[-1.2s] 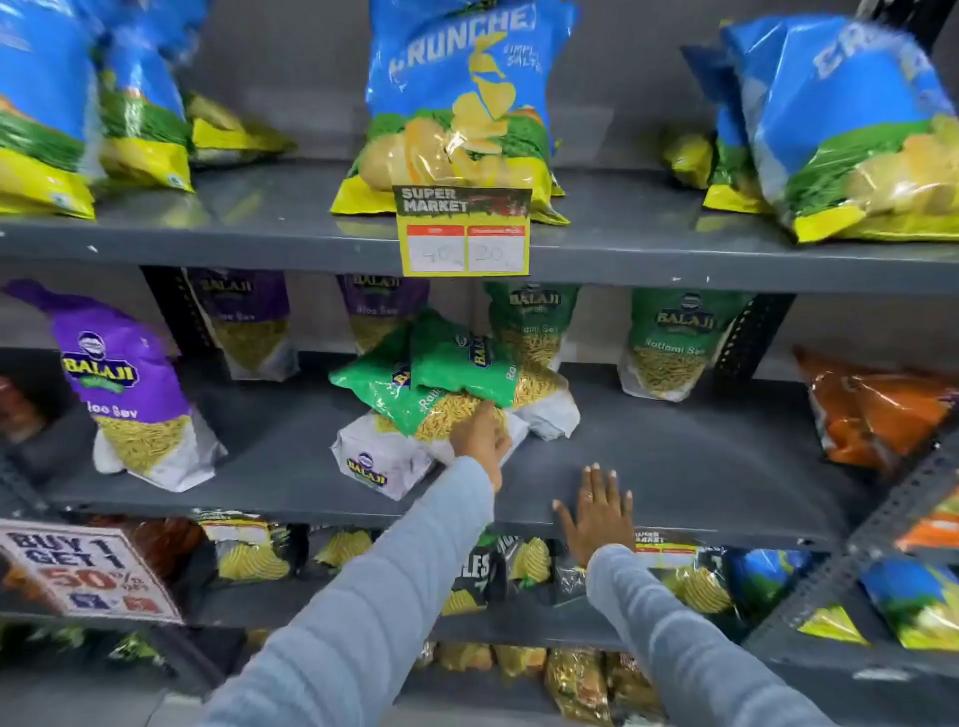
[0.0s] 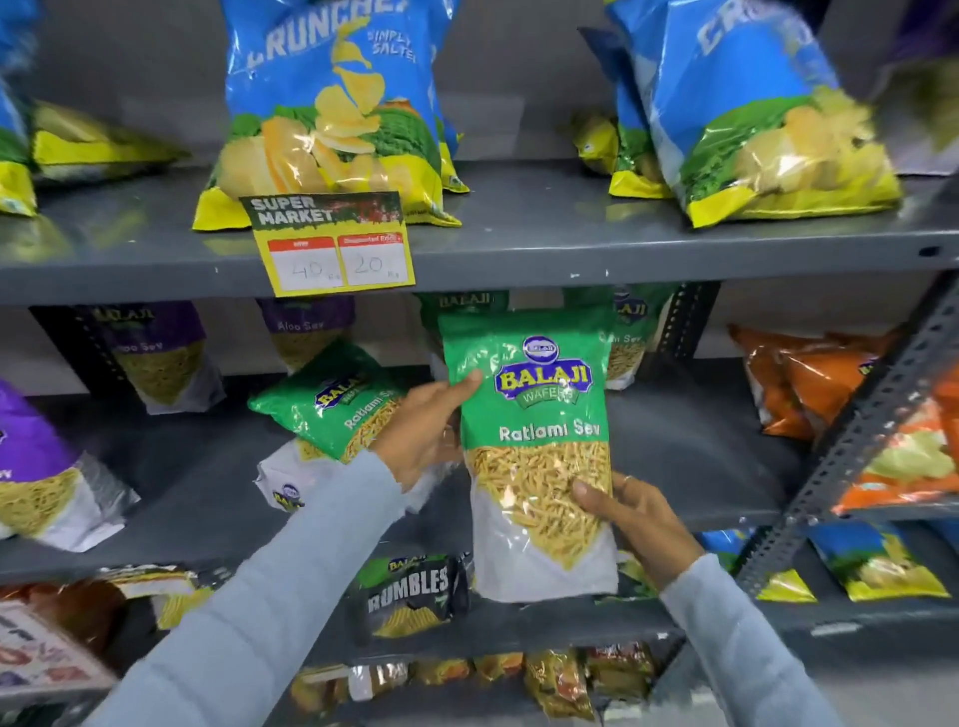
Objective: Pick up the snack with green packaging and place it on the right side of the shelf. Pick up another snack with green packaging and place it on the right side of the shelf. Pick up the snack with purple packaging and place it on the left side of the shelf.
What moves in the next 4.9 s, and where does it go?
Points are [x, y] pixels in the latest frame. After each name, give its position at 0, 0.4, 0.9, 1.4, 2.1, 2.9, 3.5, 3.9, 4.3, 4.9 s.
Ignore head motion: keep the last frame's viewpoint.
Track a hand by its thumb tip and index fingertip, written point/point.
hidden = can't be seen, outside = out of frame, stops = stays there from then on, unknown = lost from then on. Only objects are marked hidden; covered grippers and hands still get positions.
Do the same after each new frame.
green Balaji Ratlami Sev packet: [536, 450] [554, 473] [637, 391] [668, 389] stops
green Balaji Ratlami Sev packet: [345, 412] [345, 412] [345, 412] [345, 412] [370, 424] [444, 450] [489, 394] [494, 393] stops
purple Balaji Aloo Sev packet: [300, 474] [300, 474] [300, 474] [300, 474] [300, 474] [300, 474] [300, 474] [300, 474] [349, 440] [344, 474]
left hand: [487, 377]/[494, 395] [526, 575]/[515, 547] [624, 473]/[599, 425] [646, 477]/[613, 423] [424, 466]/[402, 465] [441, 567]/[415, 514] [476, 485]/[432, 432] [472, 488]/[441, 439] [349, 435]/[311, 420] [342, 501]/[318, 514]
right hand: [565, 498]/[560, 485] [575, 525]/[592, 493] [649, 445]/[663, 425] [672, 452]/[708, 418] [502, 527]/[508, 507] [477, 537]/[487, 520] [501, 487]/[528, 445] [502, 481]/[531, 437] [444, 506]/[457, 503] [359, 493]/[401, 502]

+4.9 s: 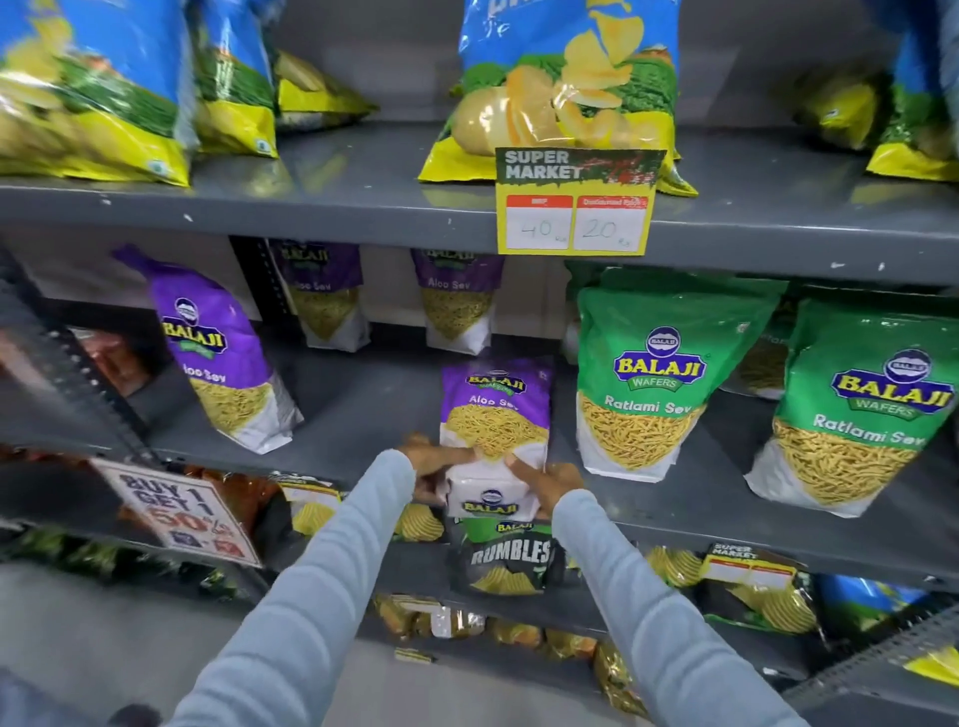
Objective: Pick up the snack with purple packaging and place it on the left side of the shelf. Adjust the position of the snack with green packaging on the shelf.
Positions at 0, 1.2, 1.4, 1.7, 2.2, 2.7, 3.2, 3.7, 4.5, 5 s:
purple Balaji Aloo Sev packet: [496, 435] [435, 352] [425, 354] [422, 353] [418, 355] [420, 354] [420, 354] [418, 355] [403, 353] [403, 353]
purple Balaji Aloo Sev packet: [214, 354] [214, 354] [214, 354] [214, 354] [231, 348] [251, 337] [234, 340] stops
left hand: [486, 459]/[456, 466] [422, 434]/[404, 397] [412, 459]/[401, 412] [391, 439]/[365, 397] [291, 426]/[217, 391] [306, 408]/[227, 380] [295, 411]/[211, 380] [405, 445]/[358, 403] [446, 448]/[385, 408] [596, 466]/[570, 434]
right hand: [501, 456]/[531, 471] [452, 445]/[474, 405] [445, 444]/[473, 402] [426, 448]/[464, 411] [413, 448]/[464, 412] [414, 446]/[460, 420] [415, 449]/[458, 422] [428, 454]/[461, 417] [536, 471]/[547, 455] [616, 462]/[659, 441]

